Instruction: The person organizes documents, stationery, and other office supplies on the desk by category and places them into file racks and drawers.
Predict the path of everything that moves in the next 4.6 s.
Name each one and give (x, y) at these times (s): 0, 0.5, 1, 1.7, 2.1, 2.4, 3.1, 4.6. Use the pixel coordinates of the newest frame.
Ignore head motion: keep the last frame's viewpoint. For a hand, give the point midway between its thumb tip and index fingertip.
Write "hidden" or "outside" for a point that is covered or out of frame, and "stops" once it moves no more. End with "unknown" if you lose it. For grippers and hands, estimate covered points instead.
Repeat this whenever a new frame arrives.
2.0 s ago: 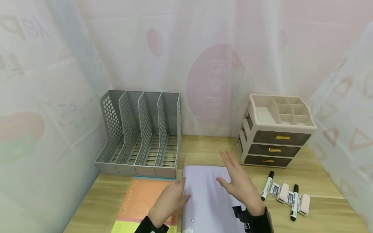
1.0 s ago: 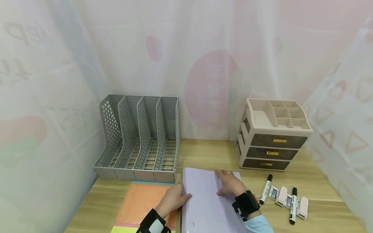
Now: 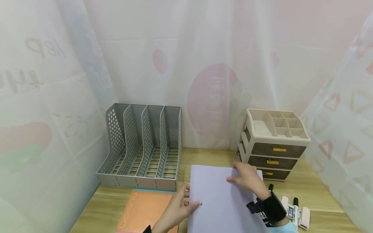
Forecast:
purple plastic folder: (224, 203) (231, 201) (223, 195) (206, 176) (196, 166) (182, 165) (151, 157) (139, 143)
left hand: (193, 196) (197, 201) (195, 207) (182, 201) (176, 193) (167, 187) (140, 182) (126, 162)
right hand: (224, 174) (232, 169) (231, 165) (213, 150) (193, 150) (180, 149) (145, 136) (132, 120)

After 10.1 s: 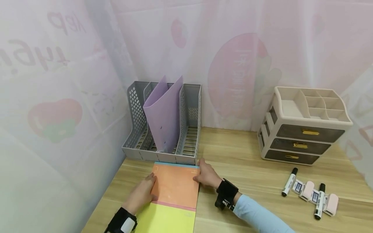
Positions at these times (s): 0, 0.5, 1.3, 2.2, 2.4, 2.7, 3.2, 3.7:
orange notebook with blue spine: (175, 185) (176, 183) (185, 171) (196, 161) (195, 156) (194, 153) (188, 145) (187, 136)
left hand: (152, 186) (152, 178) (156, 159) (166, 167) (171, 167) (172, 166) (174, 158) (176, 150)
right hand: (190, 171) (190, 167) (201, 154) (201, 141) (198, 137) (195, 133) (181, 124) (176, 123)

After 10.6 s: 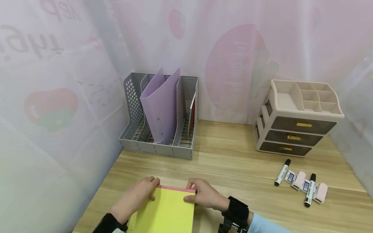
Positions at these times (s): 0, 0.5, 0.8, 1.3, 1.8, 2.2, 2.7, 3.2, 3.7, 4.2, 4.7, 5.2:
yellow notebook with pink spine: (165, 211) (178, 205) (184, 197) (187, 184) (190, 180) (188, 165) (189, 157) (186, 141) (184, 130) (182, 122) (184, 117) (184, 115)
left hand: (151, 193) (153, 189) (154, 192) (169, 190) (178, 190) (176, 180) (177, 175) (176, 167) (175, 157) (175, 145) (176, 136) (176, 131)
right hand: (181, 197) (187, 182) (189, 173) (185, 162) (179, 159) (175, 157) (174, 155) (173, 144) (171, 134) (172, 124) (175, 118) (176, 116)

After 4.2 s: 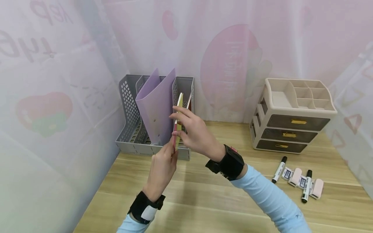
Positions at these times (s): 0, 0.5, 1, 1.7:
yellow notebook with pink spine: (178, 123) (180, 117) (180, 115) (183, 113)
left hand: (171, 146) (173, 137) (173, 131) (176, 128)
right hand: (168, 125) (171, 119) (172, 117) (175, 111)

